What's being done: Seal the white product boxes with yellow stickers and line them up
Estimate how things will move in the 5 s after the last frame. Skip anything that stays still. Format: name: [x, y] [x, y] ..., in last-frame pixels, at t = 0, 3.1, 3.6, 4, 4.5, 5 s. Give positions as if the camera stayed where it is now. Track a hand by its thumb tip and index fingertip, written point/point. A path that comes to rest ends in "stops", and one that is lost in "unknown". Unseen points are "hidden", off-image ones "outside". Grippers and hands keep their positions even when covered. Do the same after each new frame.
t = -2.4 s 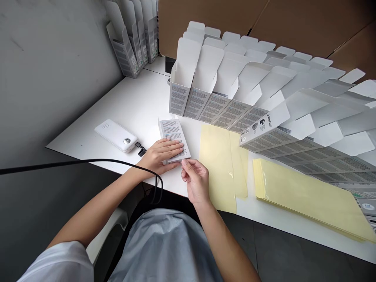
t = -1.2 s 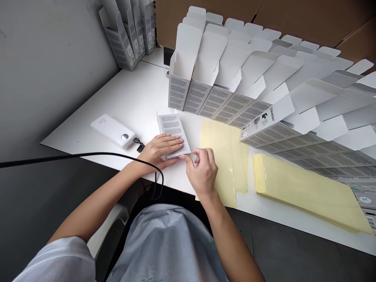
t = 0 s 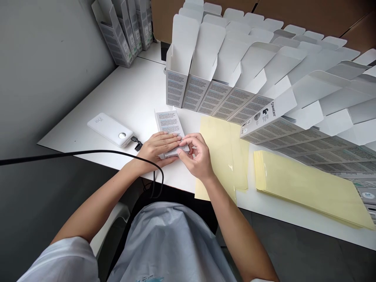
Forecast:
white product box: [171, 132] [176, 7] [178, 4] stops
white product box: [115, 41] [115, 41] [115, 36] [122, 60] [158, 136] [167, 132]
yellow sticker sheet: [219, 157] [219, 157] [219, 157] [219, 157] [219, 157] [230, 168]
left hand: [177, 158]/[181, 143] [173, 44]/[172, 42] [124, 27]/[113, 26] [115, 19]/[103, 30] [167, 102]/[161, 109] [179, 101]/[165, 110]

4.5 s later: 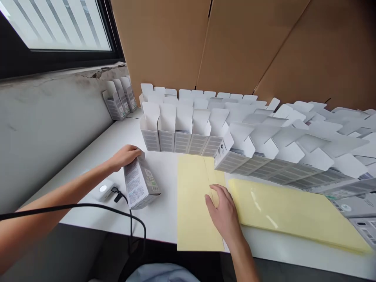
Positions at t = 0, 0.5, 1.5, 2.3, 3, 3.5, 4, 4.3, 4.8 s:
white product box: [140, 182] [150, 177] stops
yellow sticker sheet: [197, 201] [199, 204] [197, 219] [210, 236] [212, 230] [212, 227] [211, 225] [208, 219] [201, 214]
left hand: [143, 154]/[139, 159] [153, 150]/[144, 159] [196, 222]/[198, 206] [196, 234]/[203, 231] [196, 228]/[204, 226] [197, 226]/[204, 225] [197, 228]/[203, 222] [194, 216]/[198, 216] [173, 195]/[176, 195]
right hand: [208, 194]/[209, 188] [200, 208]/[214, 204] [202, 222]/[196, 211] [204, 230]/[213, 246] [208, 228]/[216, 246] [208, 226]/[216, 242] [208, 226]/[216, 241] [207, 226]/[213, 238] [209, 207]/[209, 191]

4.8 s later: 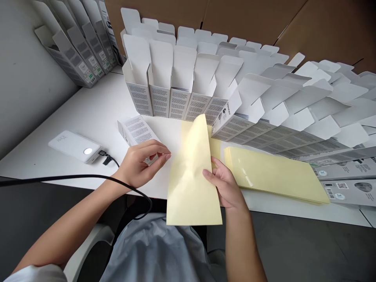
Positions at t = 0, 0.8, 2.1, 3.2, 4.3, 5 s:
yellow sticker sheet: [193, 175] [191, 163] [190, 157] stops
left hand: [166, 157]/[168, 157] [163, 153]/[167, 149] [155, 159]/[154, 143] [155, 154]/[154, 146] [158, 150]/[154, 146] [150, 160]/[155, 144]
right hand: [204, 169]/[204, 156] [202, 163]/[212, 156] [176, 157]/[173, 164] [177, 162]/[174, 169] [177, 163]/[174, 171] [181, 164]/[177, 172]

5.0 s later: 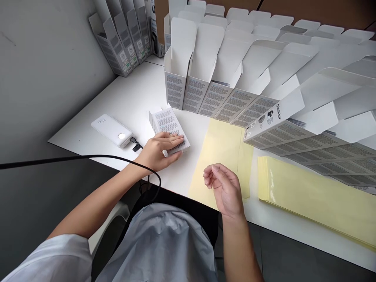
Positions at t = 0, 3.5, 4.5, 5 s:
white product box: [169, 130] [163, 37] stops
white product box: [112, 49] [119, 84] [184, 147] [184, 145]
left hand: [178, 155]/[185, 140] [109, 45]/[98, 56] [196, 122]/[191, 122] [185, 173]/[196, 148]

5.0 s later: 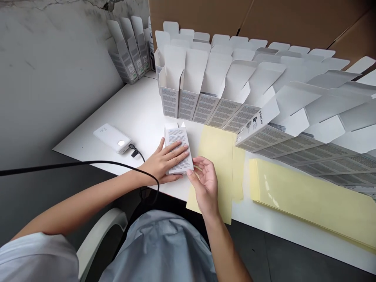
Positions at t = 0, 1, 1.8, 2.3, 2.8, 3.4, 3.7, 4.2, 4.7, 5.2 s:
right hand: [190, 169]/[197, 159] [185, 169]/[194, 161] [187, 169]/[194, 160] [198, 168]/[200, 162] [217, 160]/[218, 169] [213, 155]/[219, 163] [213, 158]/[220, 164] [217, 159]/[222, 161] stops

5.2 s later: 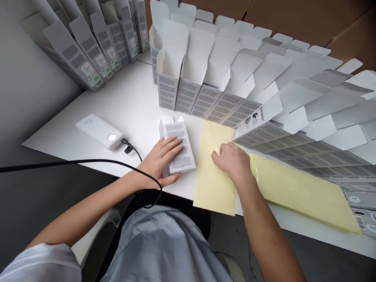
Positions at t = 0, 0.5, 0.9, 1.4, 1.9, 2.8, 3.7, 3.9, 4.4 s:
white product box: [177, 145] [178, 145] [177, 145] [175, 145] [175, 144] [166, 140] [164, 141] stops
left hand: [179, 176]/[183, 146] [179, 175]/[183, 146] [175, 177]/[183, 154] [176, 177]/[183, 156] [171, 154]/[157, 134] [178, 154]/[177, 140] [176, 159]/[178, 144] [174, 156]/[177, 144] [179, 157]/[177, 142]
right hand: [217, 153]/[221, 157] [212, 155]/[213, 155] [185, 173]/[183, 168] [189, 170]/[187, 169] [191, 161]/[185, 150] [197, 174]/[197, 172] [199, 176]/[198, 179] [197, 176]/[197, 178] [199, 173]/[196, 177]

